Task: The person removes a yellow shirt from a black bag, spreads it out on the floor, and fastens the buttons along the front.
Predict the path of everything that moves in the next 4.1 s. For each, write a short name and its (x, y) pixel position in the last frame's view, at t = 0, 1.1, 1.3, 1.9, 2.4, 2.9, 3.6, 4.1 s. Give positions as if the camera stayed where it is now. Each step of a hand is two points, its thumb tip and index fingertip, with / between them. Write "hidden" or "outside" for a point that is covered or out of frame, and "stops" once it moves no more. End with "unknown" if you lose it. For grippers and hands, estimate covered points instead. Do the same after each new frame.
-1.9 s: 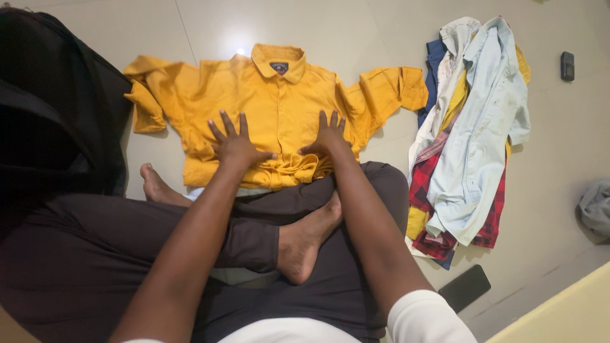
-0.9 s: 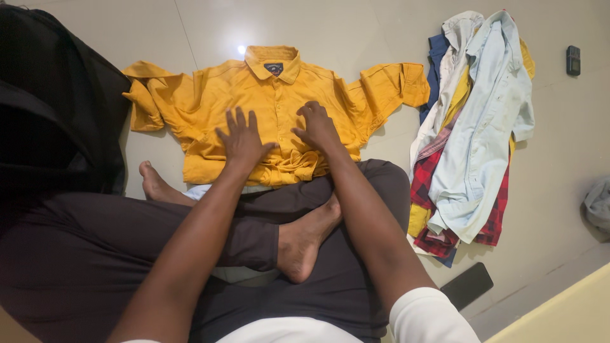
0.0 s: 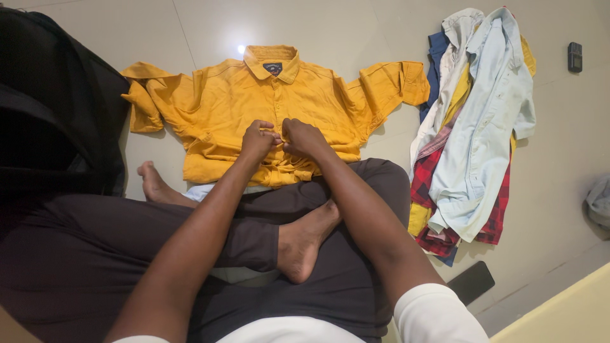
right hand: (285, 148)/(288, 133) (286, 128)/(287, 123) (282, 129)/(284, 124) (285, 128)/(284, 127) (282, 127)/(286, 126) (284, 128)/(286, 130) stops

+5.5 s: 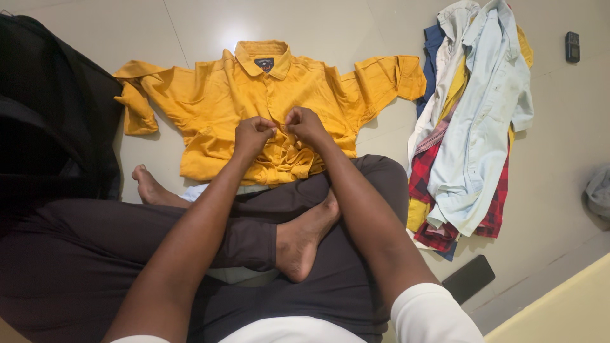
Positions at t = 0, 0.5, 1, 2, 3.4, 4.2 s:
left hand: (274, 130)/(273, 127) (260, 138)/(260, 127) (270, 130)/(253, 112) (277, 154)/(249, 110) (263, 142)/(245, 114) (270, 124)/(269, 109)
right hand: (289, 128)/(288, 123) (300, 144)/(290, 131) (290, 122)/(302, 102) (293, 143)/(304, 103) (283, 132)/(291, 111) (283, 119)/(278, 113)

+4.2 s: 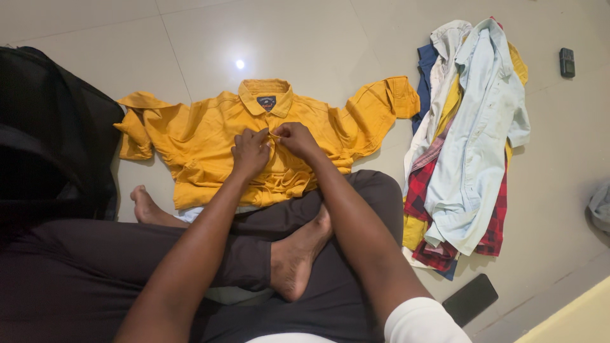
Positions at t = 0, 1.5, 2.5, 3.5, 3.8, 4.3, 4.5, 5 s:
left hand: (268, 146)/(267, 132) (271, 143)/(267, 141) stops

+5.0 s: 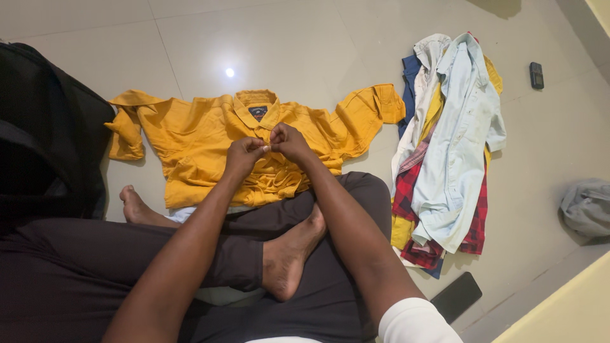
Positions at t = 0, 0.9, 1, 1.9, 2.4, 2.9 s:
yellow button-up shirt: (257, 149) (257, 150) (257, 149) (253, 141) (250, 136) (225, 124)
left hand: (267, 148)/(264, 146) (262, 147)/(261, 143) (259, 147)/(258, 142) (244, 146)/(233, 122) (264, 152)/(251, 126) (233, 116)/(213, 95)
right hand: (270, 147)/(273, 139) (270, 146)/(272, 141) (271, 145)/(272, 141) (281, 142)/(283, 131) (347, 135)/(354, 125) (287, 176)/(289, 147)

